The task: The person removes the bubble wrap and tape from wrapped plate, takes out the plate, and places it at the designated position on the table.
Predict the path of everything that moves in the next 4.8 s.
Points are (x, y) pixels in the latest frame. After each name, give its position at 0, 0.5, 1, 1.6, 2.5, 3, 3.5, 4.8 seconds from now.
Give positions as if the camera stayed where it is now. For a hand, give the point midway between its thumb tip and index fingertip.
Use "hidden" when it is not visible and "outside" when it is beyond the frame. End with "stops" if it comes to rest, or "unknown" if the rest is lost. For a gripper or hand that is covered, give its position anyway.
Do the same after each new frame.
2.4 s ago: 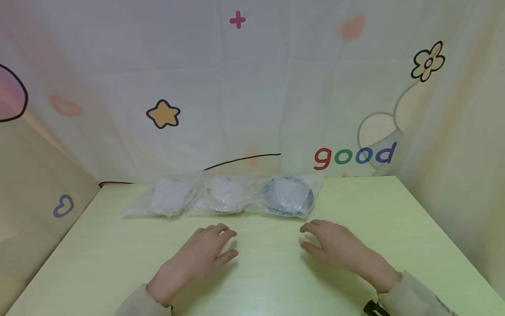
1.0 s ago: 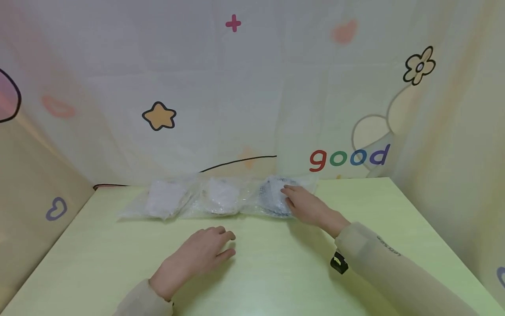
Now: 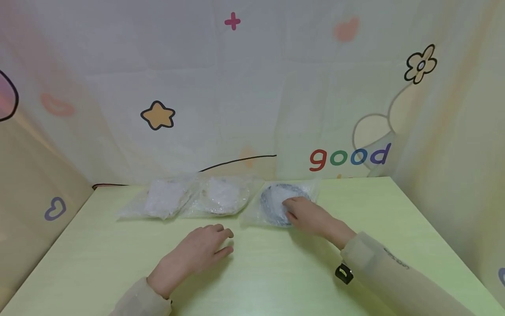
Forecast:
blue and white patterned plate: (284, 205) (283, 212) (279, 219) (269, 229) (261, 236) stops
clear bubble wrap sheet: (281, 205) (280, 214) (276, 222) (266, 235) (260, 241) stops
left hand: (237, 238) (237, 236) (237, 232) (241, 227) (247, 228) (248, 232) (246, 235) (254, 237)
right hand: (286, 207) (285, 215) (284, 221) (278, 229) (270, 234) (273, 230) (276, 228) (274, 235)

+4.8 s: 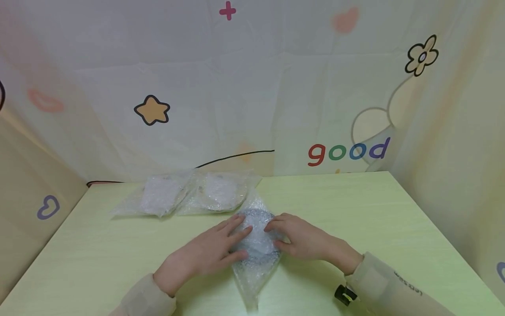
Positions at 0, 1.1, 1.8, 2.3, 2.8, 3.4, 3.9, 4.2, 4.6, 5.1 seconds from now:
strip of clear tape: hidden hidden (272, 229) (281, 231) (293, 234) (298, 241) (298, 248) (300, 243) (305, 244) (299, 254)
right hand: (272, 232) (270, 231) (281, 230) (292, 229) (301, 232) (307, 239) (308, 245) (307, 239) (308, 233) (300, 228)

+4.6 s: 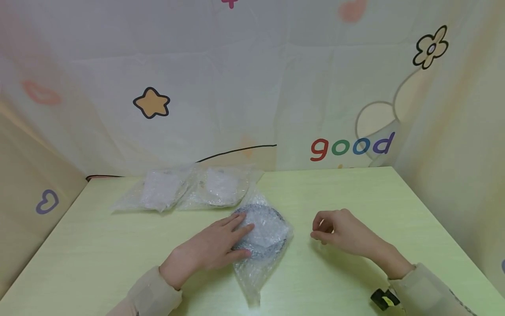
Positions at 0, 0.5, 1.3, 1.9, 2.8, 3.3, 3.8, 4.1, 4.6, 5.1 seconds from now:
clear bubble wrap sheet: (260, 237) (260, 237) (260, 237) (259, 236) (256, 235) (252, 228) stops
strip of clear tape: (308, 241) (302, 250) hidden hidden hidden hidden hidden hidden hidden hidden
right hand: (311, 230) (302, 224) (280, 228) (280, 229) (277, 231) (279, 235) (278, 237) (278, 237) (279, 232) (281, 227)

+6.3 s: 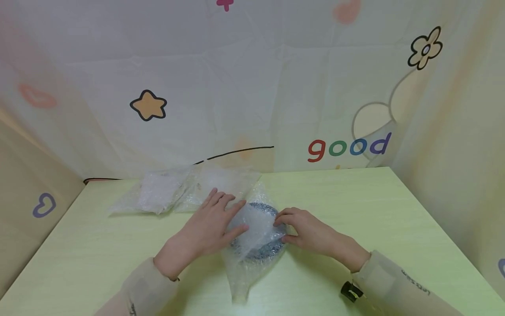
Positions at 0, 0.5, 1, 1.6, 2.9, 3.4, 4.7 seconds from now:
clear bubble wrap sheet: (250, 232) (248, 233) (244, 235) (241, 237) (235, 239) stops
left hand: (249, 210) (240, 211) (228, 220) (218, 227) (219, 236) (219, 235) unknown
right hand: (279, 229) (280, 228) (281, 227) (281, 225) (280, 224) (279, 224) (279, 211)

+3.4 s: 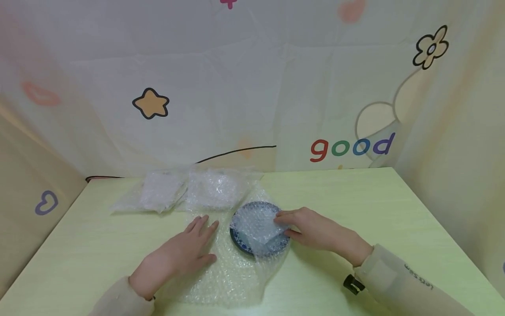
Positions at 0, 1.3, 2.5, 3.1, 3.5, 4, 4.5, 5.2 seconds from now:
clear bubble wrap sheet: (237, 239) (238, 239) (241, 238) (245, 237) (246, 237) (249, 238) (254, 239) (258, 239)
right hand: (281, 224) (281, 211) (297, 186) (297, 198) (295, 196) (303, 189) (307, 203) (312, 224)

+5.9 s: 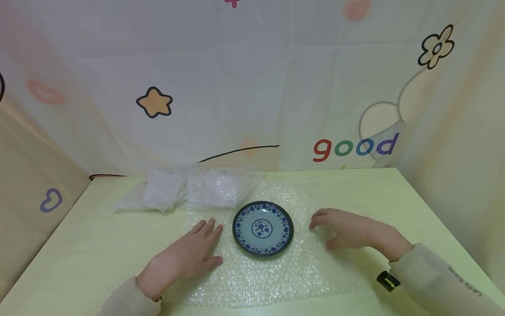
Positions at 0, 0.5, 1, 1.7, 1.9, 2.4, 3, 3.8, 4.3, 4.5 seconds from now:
blue and white patterned plate: (263, 228) (263, 228) (263, 228) (264, 229) (263, 229) (265, 229) (276, 227) (300, 207) (321, 193) (327, 192)
right hand: (315, 234) (312, 230) (295, 214) (281, 208) (281, 208) (285, 210) (297, 210) (321, 200) (342, 195) (349, 194)

